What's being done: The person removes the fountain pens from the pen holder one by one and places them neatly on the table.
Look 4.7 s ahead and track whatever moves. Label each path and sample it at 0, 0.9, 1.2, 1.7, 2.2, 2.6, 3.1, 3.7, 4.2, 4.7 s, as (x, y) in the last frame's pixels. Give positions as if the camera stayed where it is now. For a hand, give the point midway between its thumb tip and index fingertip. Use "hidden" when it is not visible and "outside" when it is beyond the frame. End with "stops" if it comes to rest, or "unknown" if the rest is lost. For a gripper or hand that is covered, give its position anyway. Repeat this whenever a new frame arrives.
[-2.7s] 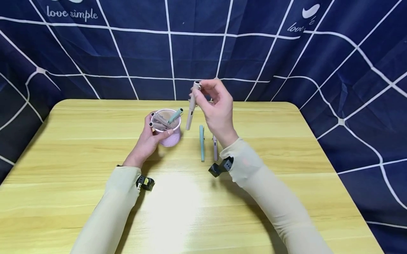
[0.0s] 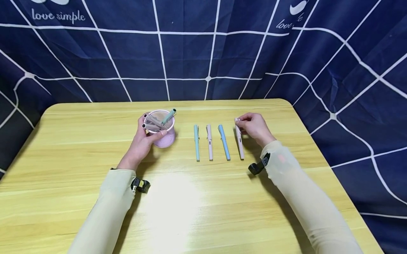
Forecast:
right hand: (243, 121) (238, 126) (239, 126) (239, 126) (240, 127) (243, 126) (241, 114) (195, 122) (164, 126) (151, 125)

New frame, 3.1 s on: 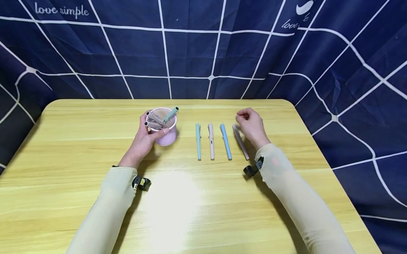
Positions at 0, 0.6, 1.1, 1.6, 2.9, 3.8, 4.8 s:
pale pink fountain pen: (156, 126) (156, 126) (156, 126) (155, 126) (155, 127) (162, 119) (178, 115)
right hand: (244, 114) (198, 121) (166, 124) (154, 123) (151, 125) (166, 114) (189, 99)

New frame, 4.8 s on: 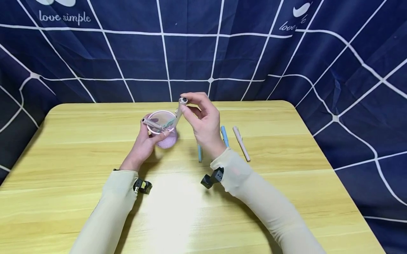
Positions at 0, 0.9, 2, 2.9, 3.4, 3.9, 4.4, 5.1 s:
pale pink fountain pen: (177, 116) (200, 114) (225, 122) (242, 128) (250, 131) (256, 133) (256, 137) (254, 142)
right hand: (188, 100) (211, 95) (236, 100) (252, 106) (259, 109) (264, 114) (263, 119) (258, 126)

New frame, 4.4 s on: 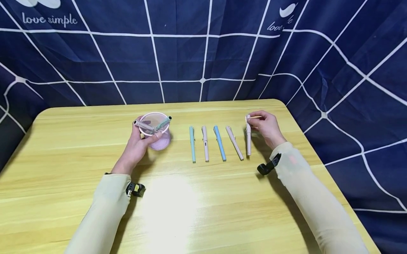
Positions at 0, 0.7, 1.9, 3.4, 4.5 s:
right hand: (254, 117) (250, 125) (251, 127) (183, 116) (170, 117)

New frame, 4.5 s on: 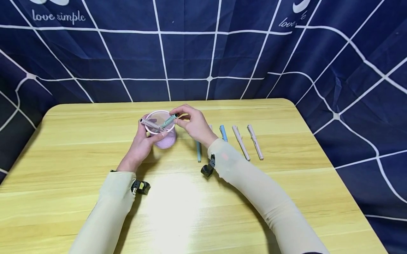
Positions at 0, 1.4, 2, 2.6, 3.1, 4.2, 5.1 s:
mint green fountain pen: (169, 121) (171, 114) (187, 107) (210, 108) (220, 114) (234, 121) (252, 127)
right hand: (177, 116) (187, 102) (205, 92) (230, 90) (236, 93) (247, 99) (259, 105)

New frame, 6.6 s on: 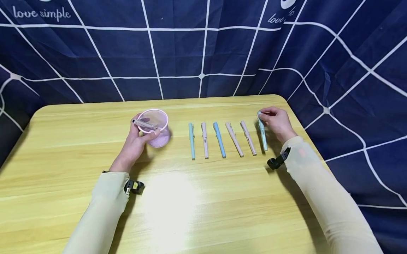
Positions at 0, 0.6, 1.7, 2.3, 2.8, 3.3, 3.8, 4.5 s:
right hand: (266, 113) (265, 117) (262, 121) (264, 121) (259, 106) (209, 109) (159, 118) (145, 123)

